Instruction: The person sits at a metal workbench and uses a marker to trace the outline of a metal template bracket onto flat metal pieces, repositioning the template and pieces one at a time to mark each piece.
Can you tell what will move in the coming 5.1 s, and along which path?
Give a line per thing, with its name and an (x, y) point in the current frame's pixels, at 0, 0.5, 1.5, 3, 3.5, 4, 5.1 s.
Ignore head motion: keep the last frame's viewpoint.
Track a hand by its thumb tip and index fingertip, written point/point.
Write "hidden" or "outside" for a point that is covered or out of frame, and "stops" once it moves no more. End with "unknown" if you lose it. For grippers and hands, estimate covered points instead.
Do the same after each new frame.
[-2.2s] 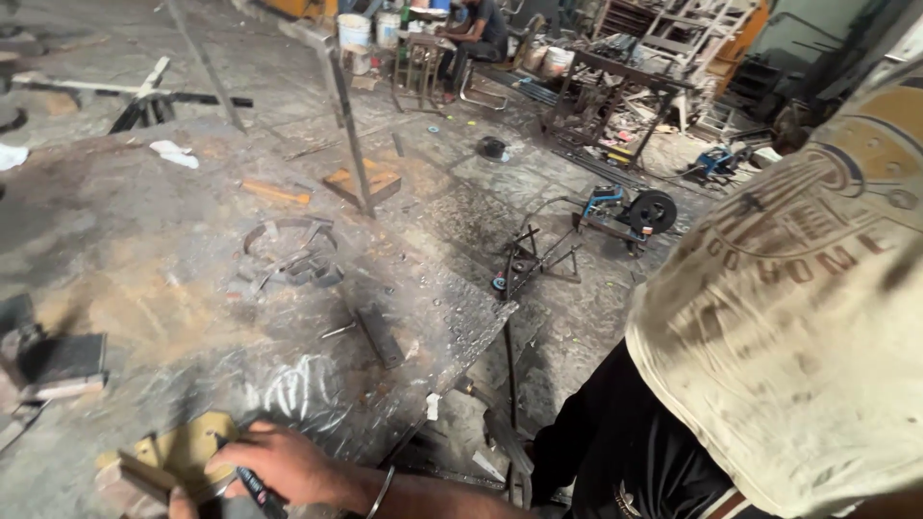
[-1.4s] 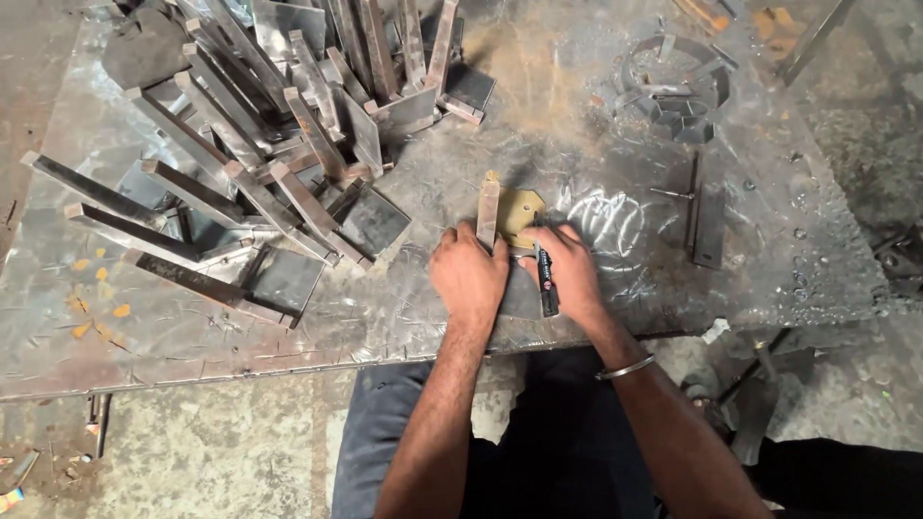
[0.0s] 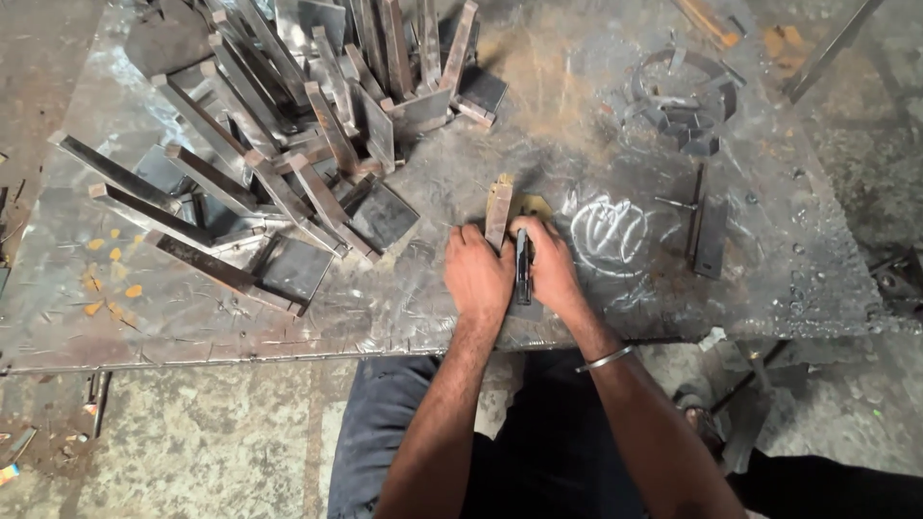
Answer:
black marker pen: (522, 268) (523, 267) (528, 269) (617, 251) stops
steel plate with upright bar: (498, 248) (499, 249) (500, 264) (515, 271) stops
left hand: (504, 240)/(477, 235) (507, 241)/(478, 236) (506, 267)/(491, 212) (508, 269)/(502, 225) stops
right hand: (514, 251)/(516, 226) (513, 250)/(516, 225) (507, 260)/(516, 228) (572, 256)/(574, 253) stops

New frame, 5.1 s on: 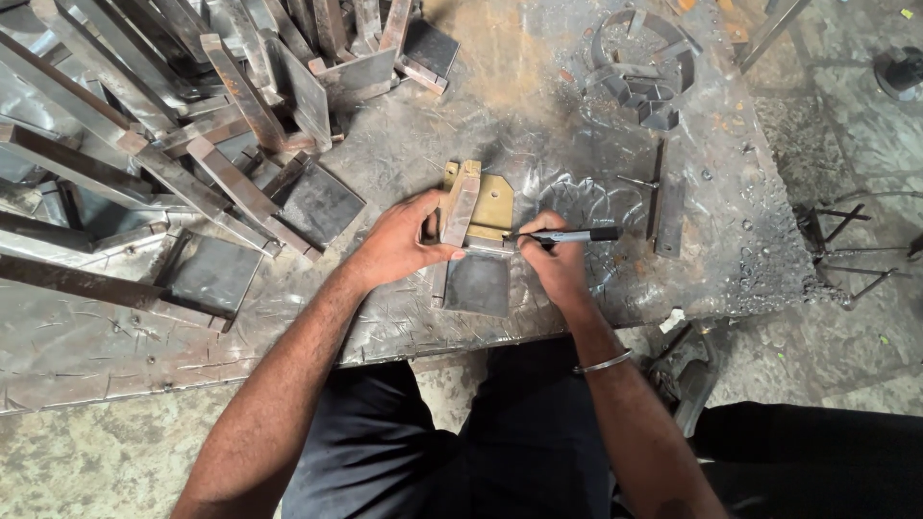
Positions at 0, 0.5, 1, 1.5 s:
right hand: (521, 241)/(524, 239) (521, 246)/(522, 242) (521, 244)/(524, 242) (541, 227)/(544, 218)

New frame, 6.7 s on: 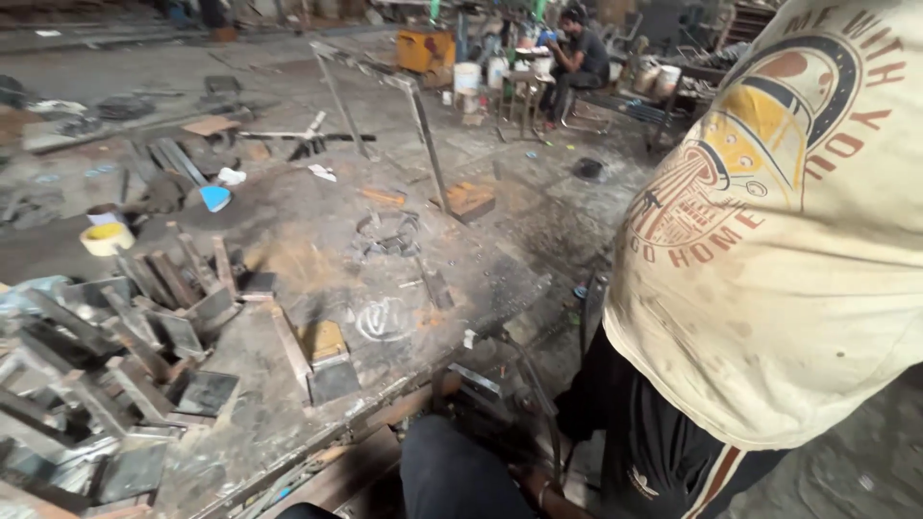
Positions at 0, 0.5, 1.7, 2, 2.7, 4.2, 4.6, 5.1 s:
black marker pen: hidden hidden hidden (417, 424) outside (361, 341) (358, 347) (357, 347)
right hand: (510, 466)/(515, 476) (496, 430)/(514, 420) (367, 431)/(374, 404) (384, 413)/(394, 385) outside/(362, 513) (332, 362)/(330, 360) stops

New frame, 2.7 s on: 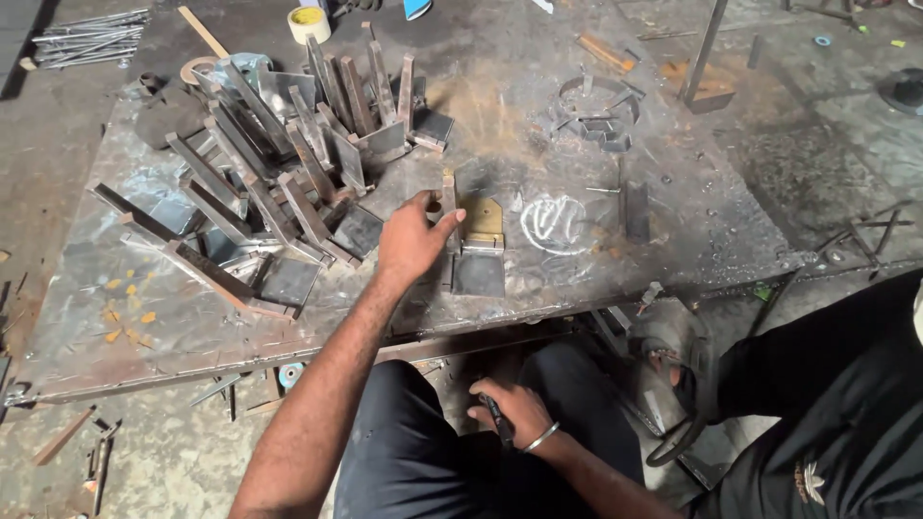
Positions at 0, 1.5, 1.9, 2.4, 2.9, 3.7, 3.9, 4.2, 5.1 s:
black marker pen: (496, 418) (527, 230) (521, 234) (520, 234) (522, 229) (592, 289) (545, 272) (532, 296) (500, 353)
left hand: (461, 214)/(434, 198) (444, 257)/(417, 228) (445, 255)/(422, 229) (445, 256)/(421, 229) (445, 253)/(421, 228) (453, 260)/(429, 236) (452, 262)/(429, 238) (447, 253)/(423, 232) (457, 241)/(425, 217)
right hand: (470, 413)/(474, 391) (491, 238)/(490, 235) (488, 243)/(487, 237) (486, 243)/(486, 239) (487, 239)/(486, 236) (555, 270)/(547, 267) (531, 267)/(517, 263) unknown

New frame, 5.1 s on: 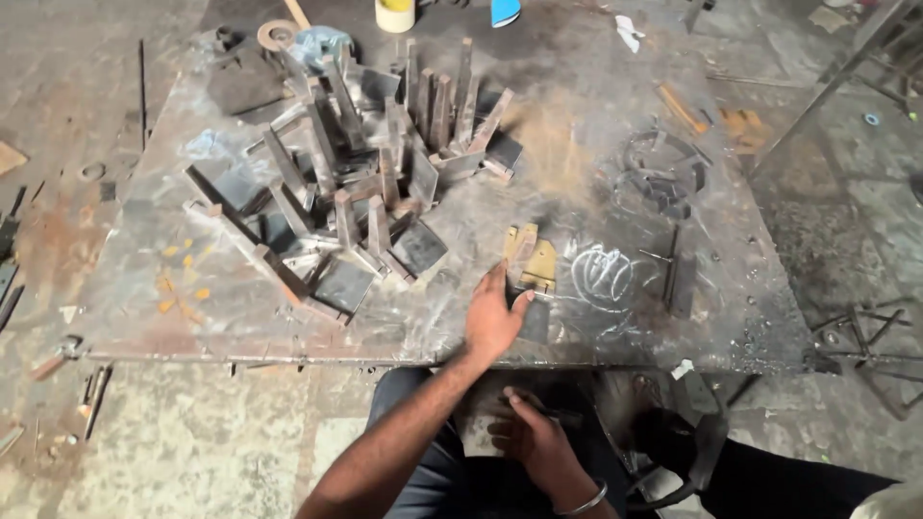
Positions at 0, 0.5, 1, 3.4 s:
left hand: (531, 293)/(502, 259) (515, 306)/(495, 276) (515, 312)/(496, 281) (508, 303)/(493, 275)
right hand: (517, 403)/(505, 395) (499, 426)/(477, 423) (504, 413)/(496, 406) unknown

